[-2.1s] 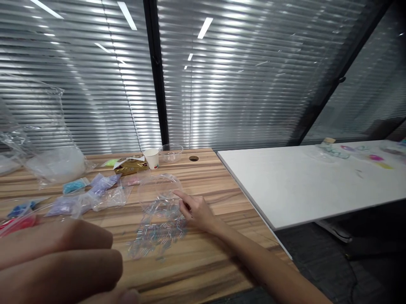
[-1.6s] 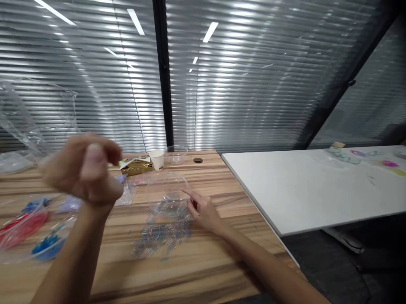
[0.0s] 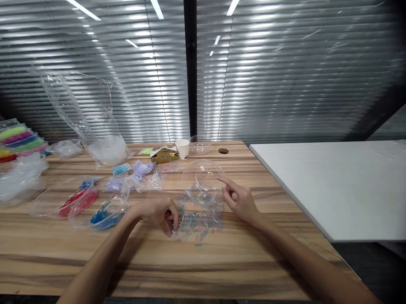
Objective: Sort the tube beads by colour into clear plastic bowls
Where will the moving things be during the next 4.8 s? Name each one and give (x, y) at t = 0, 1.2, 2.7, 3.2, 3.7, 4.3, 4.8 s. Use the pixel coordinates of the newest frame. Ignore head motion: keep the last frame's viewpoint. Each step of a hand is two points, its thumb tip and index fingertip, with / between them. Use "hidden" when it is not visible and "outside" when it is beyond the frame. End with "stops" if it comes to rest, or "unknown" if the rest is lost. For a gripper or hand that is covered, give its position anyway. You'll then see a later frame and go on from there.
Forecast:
pile of silver-blue tube beads: (198, 220) (204, 217) stops
left hand: (173, 241)/(176, 232) (193, 223)/(196, 218) (201, 222)/(201, 225) (199, 215)/(203, 216) (197, 215)/(203, 213) (195, 196)/(195, 193) (192, 199)/(202, 195)

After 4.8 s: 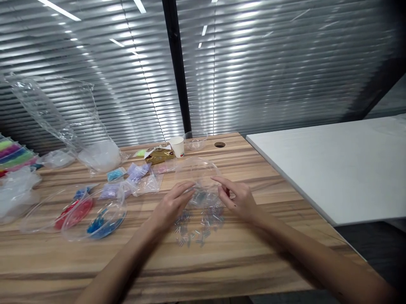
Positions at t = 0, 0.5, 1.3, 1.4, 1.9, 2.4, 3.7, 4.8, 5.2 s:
clear plastic bowl: (199, 178) (205, 172) (204, 172) (204, 173) (203, 174) (200, 176) (193, 186) (194, 184) (212, 166)
left hand: (189, 198)/(198, 193) (191, 215)/(196, 214) (189, 214)/(191, 217) (188, 213)/(191, 216) (190, 205)/(191, 208) (186, 188)/(183, 191) (181, 183)/(195, 184) (174, 181)/(184, 176) (188, 188)/(190, 192)
right hand: (222, 188)/(211, 179) (226, 182)/(217, 173) (224, 185)/(215, 176) (224, 185)/(215, 176) (224, 185)/(214, 176) (221, 188)/(213, 179) (214, 200)/(202, 191) (218, 196)/(207, 187) (231, 175)/(225, 165)

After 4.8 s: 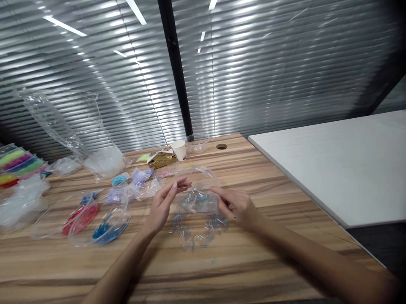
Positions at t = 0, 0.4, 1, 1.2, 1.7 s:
clear plastic bowl: (197, 187) (214, 168) (222, 169) (220, 168) (223, 166)
left hand: (176, 184)/(186, 179) (191, 191)/(193, 195) (203, 217)/(207, 193) (206, 222)/(211, 197) (207, 227)/(214, 205)
right hand: (221, 198)/(210, 190) (234, 177)/(227, 167) (238, 170)/(234, 163) (236, 171)/(232, 165) (220, 190)/(213, 186)

